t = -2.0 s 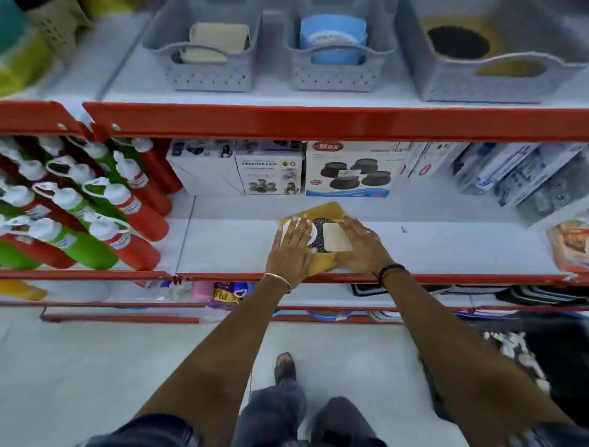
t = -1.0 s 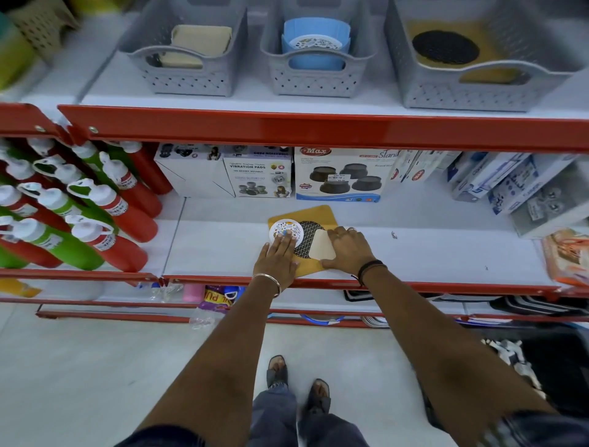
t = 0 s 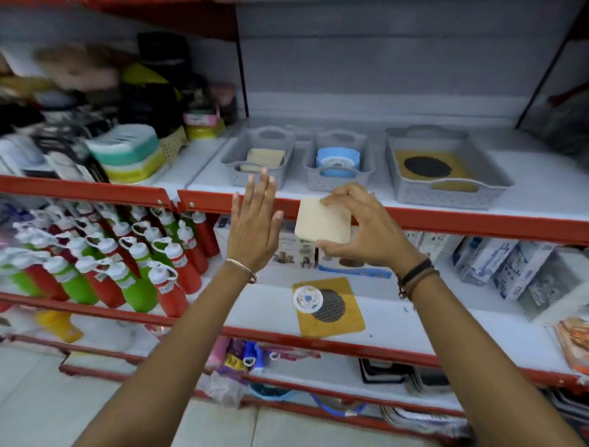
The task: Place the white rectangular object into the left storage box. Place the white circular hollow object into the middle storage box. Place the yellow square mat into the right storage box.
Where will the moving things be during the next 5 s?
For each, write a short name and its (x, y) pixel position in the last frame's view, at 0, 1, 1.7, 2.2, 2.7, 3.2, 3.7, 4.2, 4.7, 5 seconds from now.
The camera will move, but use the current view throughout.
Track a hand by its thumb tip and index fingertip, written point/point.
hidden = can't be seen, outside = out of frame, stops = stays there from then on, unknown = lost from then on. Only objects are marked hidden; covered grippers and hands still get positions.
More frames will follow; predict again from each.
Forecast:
cream rectangular pad: (323, 221) (262, 161) stops
white round perforated disc: (307, 299) (307, 299) (306, 298) (305, 301) (340, 253) (354, 135) (333, 162) (338, 163) stops
left hand: (277, 211)/(270, 177) (245, 150)/(252, 154) (289, 299)/(290, 280) (288, 305)/(284, 286) (306, 265)/(296, 234) (316, 140)/(310, 102) (315, 157)/(329, 163) (313, 217)/(328, 210) (298, 331)/(291, 320) (304, 318)/(295, 316)
right hand: (317, 246)/(325, 204) (261, 150)/(262, 147) (307, 295)/(310, 284) (293, 307)/(307, 288) (324, 270)/(333, 240) (337, 151)/(349, 128) (332, 165)/(338, 172) (357, 202)/(351, 196) (351, 337)/(357, 325) (344, 319)/(351, 322)

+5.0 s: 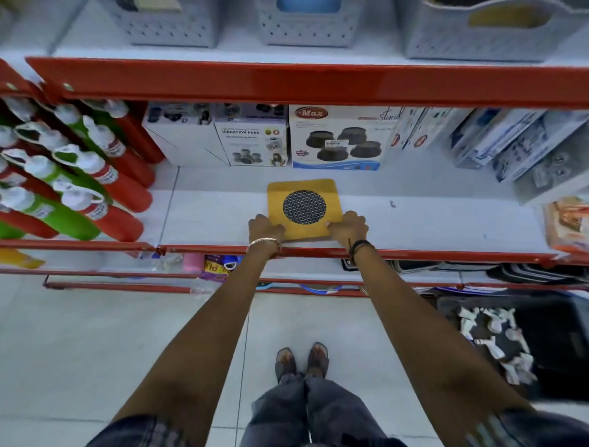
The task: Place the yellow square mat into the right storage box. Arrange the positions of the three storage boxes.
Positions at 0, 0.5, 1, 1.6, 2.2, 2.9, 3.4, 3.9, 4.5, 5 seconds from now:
cream rectangular pad: (158, 4) (158, 4) (158, 4) (158, 4) (158, 4) (158, 4) (158, 4) (158, 4) outside outside
yellow square mat with black mesh circle: (305, 208) (295, 205) outside (464, 1) outside outside stops
small gray basket with cream pads: (166, 17) (166, 17) (166, 17) (166, 17) (166, 17) (166, 17) (166, 17) (166, 17) (166, 17) outside
small gray basket with blue holder: (309, 17) (309, 17) (309, 17) (309, 17) (309, 17) (309, 17) outside outside stops
blue plastic holder: (308, 6) (308, 6) (308, 6) (308, 6) (308, 6) outside outside stops
left hand: (279, 227)/(268, 225) (263, 245)/(253, 239) (340, 10)/outside outside (451, 13)/outside (297, 4)/outside outside outside (163, 15)/outside outside
right hand: (324, 223)/(332, 225) (334, 227)/(341, 220) outside outside (479, 12)/outside outside outside outside (190, 5)/outside outside

